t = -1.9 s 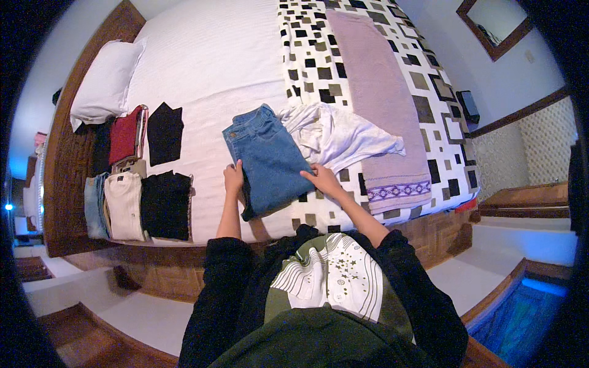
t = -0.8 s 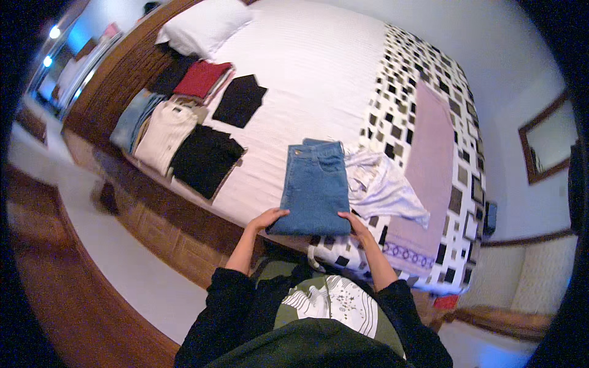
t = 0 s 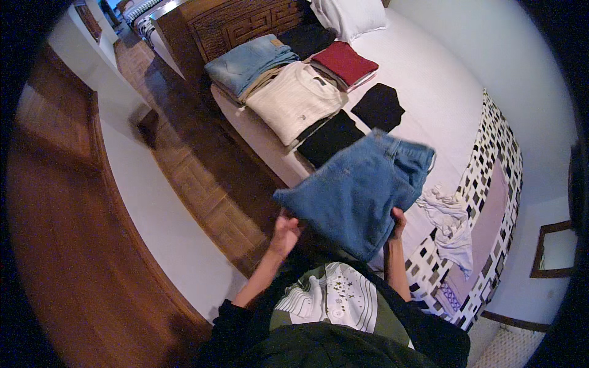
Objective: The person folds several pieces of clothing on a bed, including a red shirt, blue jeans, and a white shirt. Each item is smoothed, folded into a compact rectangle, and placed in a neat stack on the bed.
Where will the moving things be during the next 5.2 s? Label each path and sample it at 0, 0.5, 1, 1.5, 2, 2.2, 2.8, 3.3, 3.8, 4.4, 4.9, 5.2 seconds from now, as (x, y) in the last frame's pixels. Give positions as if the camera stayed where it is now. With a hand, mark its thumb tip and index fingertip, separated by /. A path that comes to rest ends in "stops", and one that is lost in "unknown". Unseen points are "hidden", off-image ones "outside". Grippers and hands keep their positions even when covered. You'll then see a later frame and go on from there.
blue jeans: (361, 193) (279, 121) (251, 45) (255, 67) (254, 69) (246, 62) (254, 58) stops
white shirt: (448, 221) (448, 221) (448, 221) (448, 221) (448, 221) (448, 221) (448, 221) (448, 221) (448, 221) (448, 221) (449, 226) (456, 233)
left hand: (299, 220)/(296, 198) (233, 137)/(245, 136) (214, 61)/(226, 65) (229, 77)/(232, 82) (230, 84)/(229, 90) (227, 88)/(226, 95) (244, 82)/(250, 69) (249, 168)/(258, 169) (306, 242)/(312, 245) (403, 244)/(412, 244) (436, 244)/(439, 241) (473, 231)/(472, 220)
right hand: (394, 209)/(380, 198) (352, 129)/(329, 112) (300, 50)/(286, 47) (278, 73)/(291, 77) (276, 79)/(291, 81) (262, 78)/(274, 68) (237, 90)/(246, 79) (256, 181)/(264, 179) (312, 253)/(318, 250) (398, 264)/(402, 263) (438, 267)/(447, 266) (460, 256)/(466, 250)

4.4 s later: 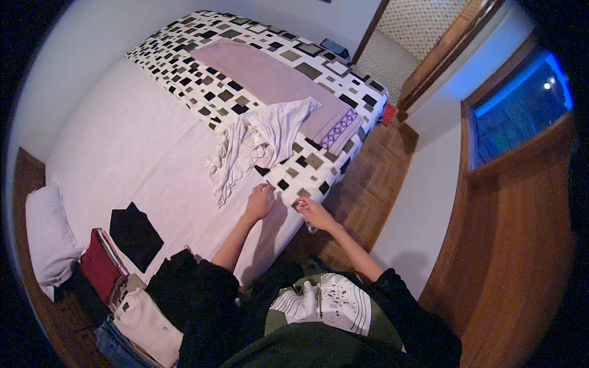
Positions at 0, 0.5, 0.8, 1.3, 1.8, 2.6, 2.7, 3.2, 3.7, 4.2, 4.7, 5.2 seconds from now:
white shirt: (258, 138) (256, 132) (265, 123) (200, 83) (199, 28) (215, 54) (216, 89) (211, 153) (217, 145) (237, 166) (237, 156) (229, 150)
left hand: (274, 202)/(274, 189) (275, 152)/(271, 148) (257, 112)/(243, 114) (102, 77)/(107, 62) unknown
right hand: (298, 209)/(297, 201) (302, 145)/(302, 132) (291, 114)/(284, 106) (260, 6)/(257, 3) outside (250, 30)/(237, 36) (212, 127)/(200, 128) (268, 157)/(255, 147) (283, 126)/(277, 124) (323, 166)/(317, 156) (324, 127)/(324, 125) (278, 119)/(278, 109)

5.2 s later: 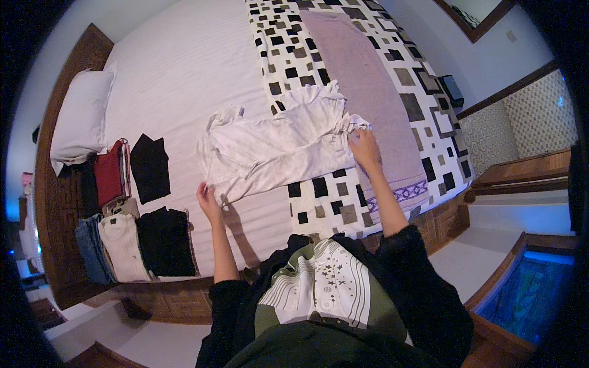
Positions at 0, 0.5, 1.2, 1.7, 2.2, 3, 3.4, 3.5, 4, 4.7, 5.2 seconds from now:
white shirt: (279, 149) (278, 150) (277, 157) (283, 154) (282, 158) (280, 161) (286, 159) (284, 158) (288, 172) (287, 173) (281, 170)
left hand: (210, 188)/(200, 184) (209, 195)/(209, 199) (221, 192)/(207, 182) (240, 192)/(233, 171) (240, 193)/(233, 171) (228, 138)/(216, 121) (224, 124)/(221, 121) (219, 119)/(217, 115) (211, 206)/(212, 203) (208, 167)/(203, 168) (190, 159)/(187, 164)
right hand: (351, 143)/(358, 132) (346, 161)/(350, 163) (351, 154)/(352, 146) (377, 133)/(375, 127) (387, 129)/(393, 119) (327, 111)/(322, 95) (334, 108)/(334, 102) (338, 106)/(336, 100) (363, 161)/(357, 158) (335, 162)/(336, 153) (368, 118)/(370, 124)

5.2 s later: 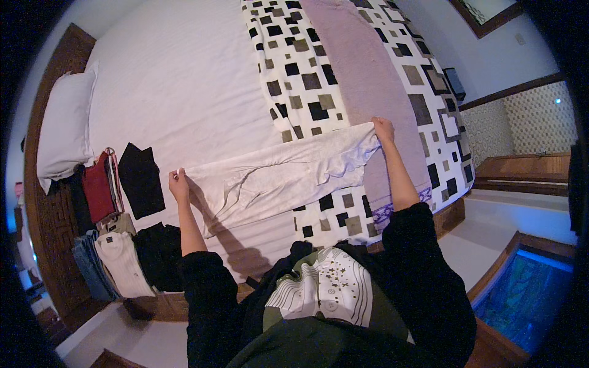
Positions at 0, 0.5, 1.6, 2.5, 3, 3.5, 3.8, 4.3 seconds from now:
left hand: (182, 167)/(179, 171) (190, 164)/(187, 159) (211, 224)/(208, 226) (204, 205)/(189, 199) (219, 206)/(212, 198) (221, 208)/(215, 199) (232, 205)/(216, 194) (306, 189)/(305, 166)
right hand: (371, 117)/(373, 123) (351, 130)/(350, 125) (357, 179)/(362, 181) (364, 146)/(369, 151) (383, 137)/(383, 139) (386, 152)/(394, 144) (346, 165)/(348, 148) (358, 164)/(363, 161)

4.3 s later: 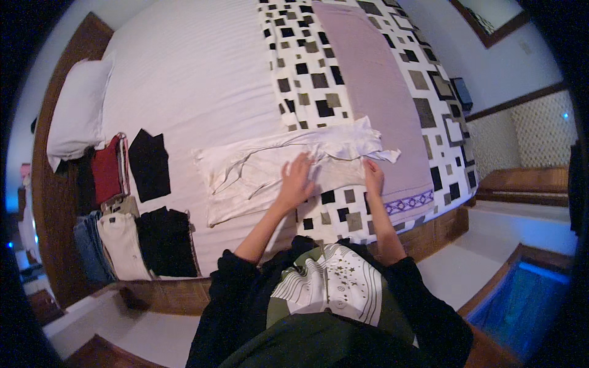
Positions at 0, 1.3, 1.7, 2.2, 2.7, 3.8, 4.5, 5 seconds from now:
white shirt: (285, 167) (288, 168) (286, 167) (261, 174) (246, 179) stops
left hand: (308, 183)/(308, 161) (226, 190)/(222, 181) (296, 183)/(298, 175) (275, 164)/(275, 148) (204, 180)/(214, 179) (205, 206)/(195, 194) (215, 202)/(205, 197) (209, 165)/(200, 167)
right hand: (361, 163)/(367, 161) (358, 152)/(377, 145) (348, 149)/(365, 143) (301, 160)/(305, 140) (269, 220)/(260, 211) (294, 187)/(294, 181) (235, 207)/(231, 195) (224, 215)/(215, 208)

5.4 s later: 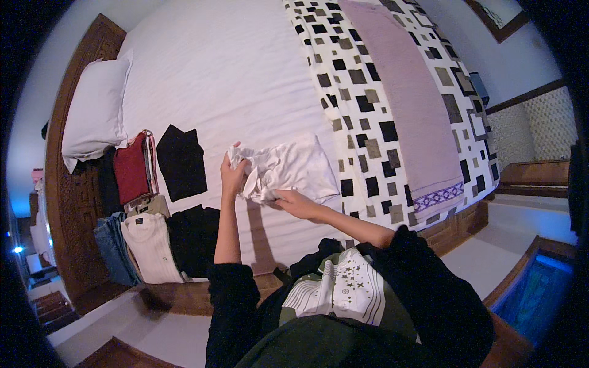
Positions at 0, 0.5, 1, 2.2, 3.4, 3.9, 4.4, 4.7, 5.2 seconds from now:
white shirt: (285, 171) (305, 205) (307, 192) stops
left hand: (245, 161)/(243, 153) (260, 188)/(253, 172) (272, 197)/(270, 194) (271, 222)/(274, 224) (278, 236)/(278, 238) (277, 229)/(274, 229) (263, 156)/(262, 158) (271, 183)/(270, 185) (276, 217)/(280, 223)
right hand: (275, 204)/(269, 200) (334, 172)/(320, 175) (329, 164)/(323, 164) (347, 211)/(350, 213) (351, 220)/(349, 219) (348, 215)/(351, 212) (337, 149)/(337, 150) (343, 174)/(342, 174) (347, 214)/(343, 213)

